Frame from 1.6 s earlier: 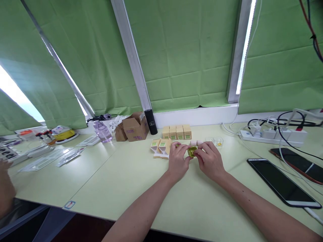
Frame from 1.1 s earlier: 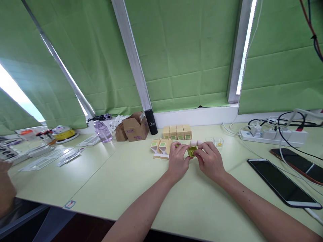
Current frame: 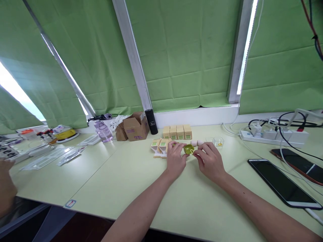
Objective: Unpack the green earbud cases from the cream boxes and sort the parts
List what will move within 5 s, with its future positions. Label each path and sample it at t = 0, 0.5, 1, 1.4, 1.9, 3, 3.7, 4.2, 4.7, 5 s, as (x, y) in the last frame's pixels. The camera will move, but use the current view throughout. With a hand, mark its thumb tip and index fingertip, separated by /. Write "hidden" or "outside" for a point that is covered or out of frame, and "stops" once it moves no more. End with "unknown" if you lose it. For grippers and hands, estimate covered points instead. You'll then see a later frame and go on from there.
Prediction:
green earbud case shell: (189, 149) (177, 142) (175, 141) (175, 142) (176, 142) (178, 138) (182, 139) (181, 143) stops
small pale yellow ring piece: (192, 151) (192, 144) hidden hidden hidden (188, 144) stops
left hand: (187, 153)/(188, 145) (179, 147)/(174, 138) (176, 146)/(172, 138) (177, 146)/(172, 138) (177, 146)/(173, 138) (177, 140)/(180, 140) (183, 144)/(180, 137) (181, 147)/(181, 142) stops
right hand: (197, 153)/(194, 155) (197, 146)/(194, 147) (192, 143)/(189, 144) (190, 145)/(188, 145) (187, 145)/(185, 147) (192, 165)/(189, 165) stops

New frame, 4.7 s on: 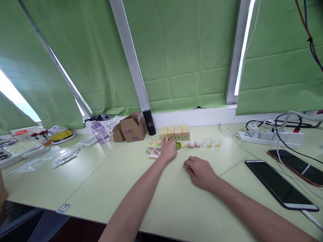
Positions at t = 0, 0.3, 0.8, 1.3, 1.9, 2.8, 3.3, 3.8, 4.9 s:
cream box with green label: (186, 133) (186, 133) (186, 133) (186, 133) (186, 133) (186, 133) (186, 133) (185, 134) (189, 159)
left hand: (179, 149)/(178, 145) (179, 150)/(178, 145) (173, 151)/(174, 146) (171, 150)/(173, 144) (181, 162)/(184, 161) (182, 166)/(185, 165) (182, 167)/(185, 165) (182, 167)/(185, 165) (179, 161)/(182, 152)
right hand: (190, 168)/(186, 168) (190, 168)/(186, 168) (190, 168)/(186, 168) (189, 168)/(186, 168) (189, 168)/(186, 169) (193, 145)/(189, 144) (190, 137)/(187, 131) (190, 135)/(188, 132) (194, 164)/(192, 152)

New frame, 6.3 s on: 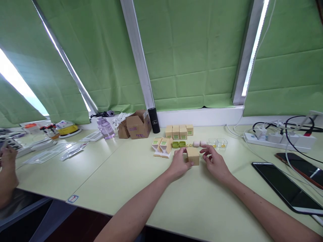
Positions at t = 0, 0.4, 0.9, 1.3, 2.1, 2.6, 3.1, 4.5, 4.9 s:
left hand: (193, 164)/(188, 151) (196, 161)/(189, 149) (192, 159)/(193, 154) (191, 159)/(194, 159) (192, 161)/(194, 160) (193, 163)/(191, 153) (197, 164)/(191, 153) (198, 166)/(192, 147) (198, 167)/(191, 148)
right hand: (205, 156)/(201, 147) (203, 153)/(203, 145) (201, 160)/(200, 148) (200, 162)/(198, 150) (199, 165)/(197, 150) (204, 155)/(202, 145) (210, 145)/(212, 141) (205, 158)/(196, 150) (205, 156)/(202, 157)

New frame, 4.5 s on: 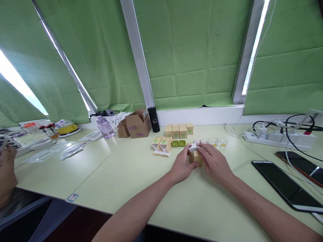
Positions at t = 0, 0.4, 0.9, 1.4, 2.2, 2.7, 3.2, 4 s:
cream box with green label: (195, 156) (196, 157) (195, 155) (193, 154) (193, 153) (193, 152) (192, 150) (183, 144)
green earbud case with clear cover: hidden (196, 154) (196, 155) (195, 154) (197, 154) (204, 153) (199, 165) (203, 166)
left hand: (198, 164)/(192, 145) (198, 165)/(191, 147) (200, 164)/(192, 146) (193, 161)/(193, 145) (190, 160)/(196, 145) (186, 157)/(193, 144) (188, 156)/(196, 146) (183, 152)/(179, 136)
right hand: (205, 156)/(196, 149) (205, 155)/(202, 156) (204, 159)/(198, 153) (203, 157)/(198, 152) (201, 153)/(202, 156) (206, 148)/(206, 151) (197, 155)/(202, 159) (202, 157)/(204, 161)

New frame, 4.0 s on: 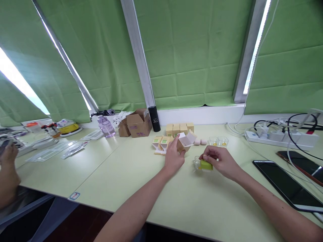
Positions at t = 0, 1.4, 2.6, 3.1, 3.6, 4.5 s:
cream box with green label: (184, 143) (188, 144) (197, 145) stops
left hand: (184, 151)/(180, 135) (183, 145)/(185, 140) (196, 151)/(192, 142) (195, 151)/(193, 141) (194, 151)/(193, 141) (192, 152)/(191, 142)
right hand: (202, 156)/(205, 160) (199, 156)/(196, 154) (203, 147)/(198, 144) stops

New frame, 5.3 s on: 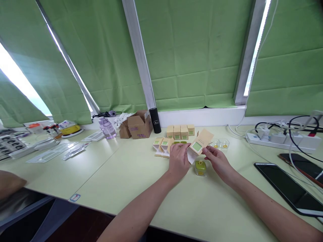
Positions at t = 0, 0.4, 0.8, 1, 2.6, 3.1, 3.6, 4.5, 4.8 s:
cream box with green label: (198, 146) (197, 146) (196, 146) (193, 144) (206, 156) (195, 143) (168, 156) (164, 160) (164, 160)
left hand: (186, 151)/(192, 144) (193, 155)/(193, 144) (193, 151)/(190, 144) (189, 146)/(187, 143) (191, 159)/(200, 158) (188, 150)/(191, 149) (163, 157)/(161, 162) (158, 159)/(154, 158) (192, 175)/(194, 160)
right hand: (203, 148)/(199, 148) (202, 148)/(199, 147) (202, 149)/(200, 147) (200, 151)/(198, 146) (211, 145)/(207, 146) (203, 148)/(203, 147) (205, 148)/(204, 149) (202, 152)/(203, 151) (203, 154)/(203, 152)

